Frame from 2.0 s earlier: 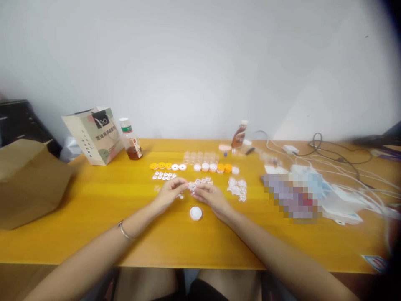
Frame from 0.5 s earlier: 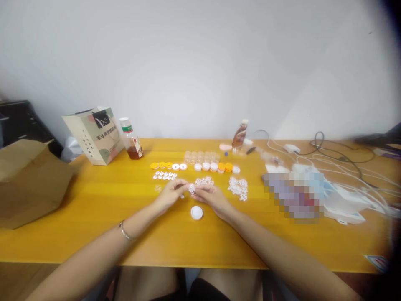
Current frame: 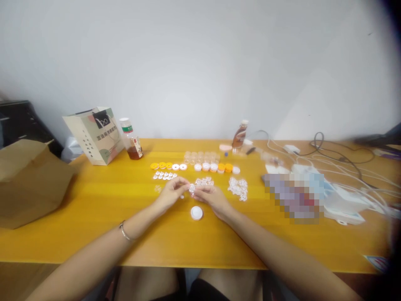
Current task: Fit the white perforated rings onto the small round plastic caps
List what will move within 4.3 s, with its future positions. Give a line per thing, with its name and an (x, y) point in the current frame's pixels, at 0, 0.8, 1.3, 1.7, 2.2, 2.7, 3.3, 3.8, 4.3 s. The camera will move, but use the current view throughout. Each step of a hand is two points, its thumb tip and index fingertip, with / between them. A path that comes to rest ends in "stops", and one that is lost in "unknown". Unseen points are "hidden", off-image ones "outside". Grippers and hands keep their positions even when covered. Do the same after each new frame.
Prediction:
white perforated ring: (192, 189) (193, 189) (204, 178) (203, 178) (203, 177) (203, 178) (203, 178) (200, 180) (197, 182)
small white plastic peg: hidden hidden hidden hidden hidden (193, 196) (190, 193) (187, 185) (189, 184)
left hand: (191, 185)/(189, 186) (192, 186)/(191, 186) (191, 187)/(195, 179) (191, 194)/(198, 189) (192, 196)/(195, 195) (192, 198)/(192, 198) (189, 197)/(190, 195) (188, 185)/(189, 182) (187, 186)/(190, 182)
right hand: (194, 191)/(193, 191) (195, 190)/(194, 191) (203, 182)/(204, 176) (204, 180)/(206, 180) (205, 179)/(208, 180) (205, 179)/(207, 180) (205, 180)/(207, 180) (204, 181)/(206, 181) (200, 186)/(202, 184)

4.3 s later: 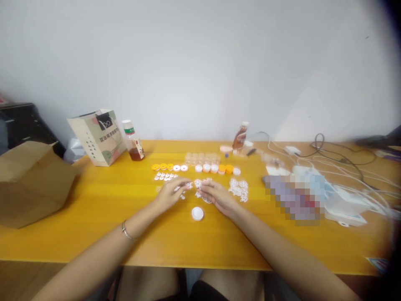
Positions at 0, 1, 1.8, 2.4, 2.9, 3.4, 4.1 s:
white round plastic cap: (197, 214) (197, 214) (197, 214) (197, 214) (197, 214) (197, 214) (196, 205)
white perforated ring: (198, 183) (196, 190) (197, 185) (197, 185) (195, 186) (190, 183) (195, 199)
left hand: (188, 187)/(191, 183) (187, 190)/(199, 186) (194, 189)/(195, 182) (194, 190)/(196, 183) (195, 186)/(194, 183) (192, 183)/(191, 181) (197, 201)/(198, 200)
right hand: (201, 187)/(202, 185) (198, 190)/(199, 189) (199, 185)/(199, 186) (199, 187)/(199, 187) (198, 188)/(199, 188) (194, 209)/(197, 198) (193, 215)/(195, 204)

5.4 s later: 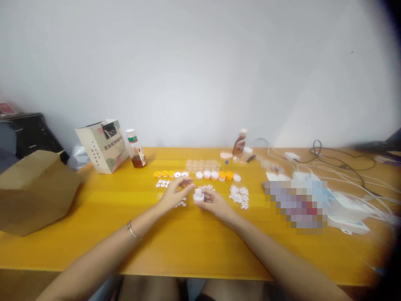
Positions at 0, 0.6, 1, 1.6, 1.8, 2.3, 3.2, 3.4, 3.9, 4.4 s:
clear plastic cover: hidden (189, 165) (187, 168) (194, 183) (196, 186) (197, 190) stops
left hand: (192, 185)/(193, 180) (190, 167)/(186, 164) (189, 168)/(186, 167) (195, 185)/(191, 177) (197, 189)/(196, 182) (197, 190)/(197, 184) (199, 191)/(194, 187) (198, 190)/(198, 184) (196, 189)/(201, 183) (200, 193)/(200, 185)

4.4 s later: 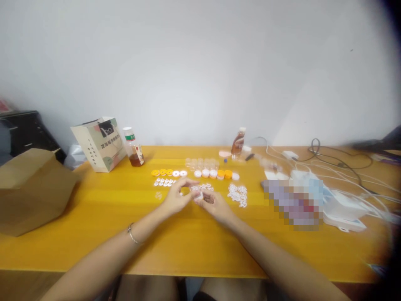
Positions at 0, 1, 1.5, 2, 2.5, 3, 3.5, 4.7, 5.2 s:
white round plastic cap: (198, 196) (197, 196) (198, 195) (198, 194) (197, 195) (197, 195) (198, 193) (197, 186) (198, 186)
clear plastic cover: (196, 191) (197, 192) (197, 191) (197, 190) (195, 191) (196, 191) (197, 188) (195, 182) (195, 182)
left hand: (198, 192)/(199, 184) (194, 188)/(199, 183) (195, 189)/(195, 183) (196, 189)/(197, 181) (196, 190)/(195, 179) (195, 189)/(197, 179) (196, 195)/(198, 180) (196, 189)/(195, 177) (199, 190)/(200, 180)
right hand: (195, 200)/(192, 197) (197, 199)/(196, 202) (197, 198)/(196, 201) (197, 197)/(195, 200) (195, 199)/(194, 199) (196, 199)/(194, 196) (199, 197)/(195, 190) (203, 188)/(200, 187) (203, 190)/(204, 189)

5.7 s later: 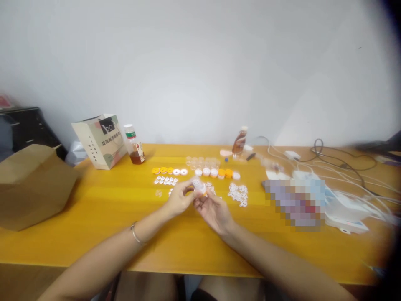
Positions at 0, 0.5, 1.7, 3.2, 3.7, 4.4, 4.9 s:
white round plastic cap: (200, 188) (199, 190) (199, 184) (231, 163) (244, 165) (262, 166) (262, 166)
clear plastic cover: (197, 184) (196, 186) (196, 181) (230, 162) (243, 163) (262, 164) (262, 164)
left hand: (203, 191)/(204, 189) (201, 193)/(204, 190) (203, 189)/(203, 187) (217, 265)/(232, 223) (221, 277)/(236, 238) (222, 274)/(236, 239) (202, 226)/(199, 226)
right hand: (207, 187)/(203, 185) (207, 188)/(202, 186) (206, 182)/(196, 191) (231, 162)/(229, 164) unknown

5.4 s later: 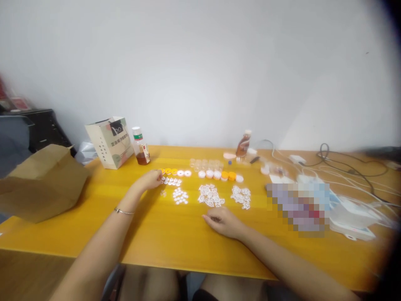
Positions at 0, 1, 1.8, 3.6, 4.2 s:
small white plastic disc: (162, 181) (195, 207) (195, 212) hidden hidden
orange round plastic cap: (161, 171) (161, 171) (161, 171) (194, 209) (194, 209)
left hand: (161, 181)/(162, 180) (195, 213)/(195, 212) (162, 173)/(160, 166) (161, 189)/(163, 192) (164, 188)/(162, 191)
right hand: (205, 216)/(218, 226) (204, 215)/(216, 223) (205, 213)/(217, 221) (199, 193)/(207, 204) (203, 200)/(205, 204)

